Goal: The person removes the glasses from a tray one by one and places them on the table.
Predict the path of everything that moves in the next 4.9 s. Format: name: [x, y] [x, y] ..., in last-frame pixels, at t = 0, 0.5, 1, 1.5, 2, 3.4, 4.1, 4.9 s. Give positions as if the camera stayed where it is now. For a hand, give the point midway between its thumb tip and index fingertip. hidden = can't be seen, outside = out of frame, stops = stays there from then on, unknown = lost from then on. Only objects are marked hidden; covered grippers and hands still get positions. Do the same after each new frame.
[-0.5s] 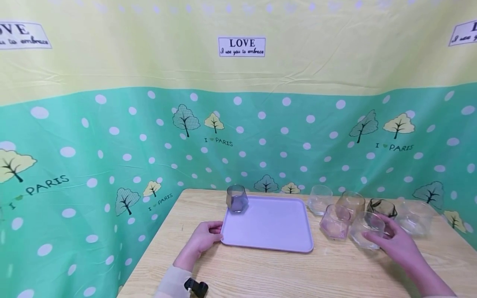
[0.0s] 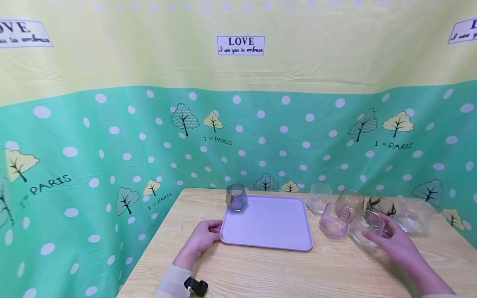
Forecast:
smoky gray faceted glass: [236, 198] [236, 198] [236, 198] [236, 198] [236, 198] [236, 197] [236, 199] [247, 200]
right hand: [373, 222] [374, 219] [375, 212] [346, 207] [292, 215] [234, 193] [235, 195] [247, 196]

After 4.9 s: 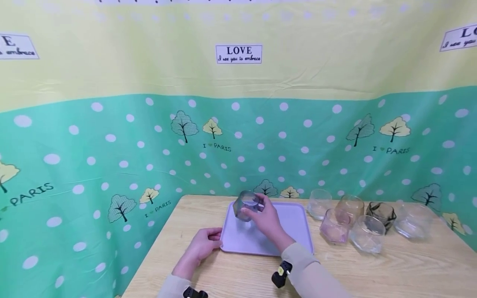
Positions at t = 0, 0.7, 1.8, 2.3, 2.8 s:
smoky gray faceted glass: [247, 206] [287, 205] [397, 209] [419, 227] hidden
right hand: [247, 202] [290, 201] [405, 206] [431, 221] unknown

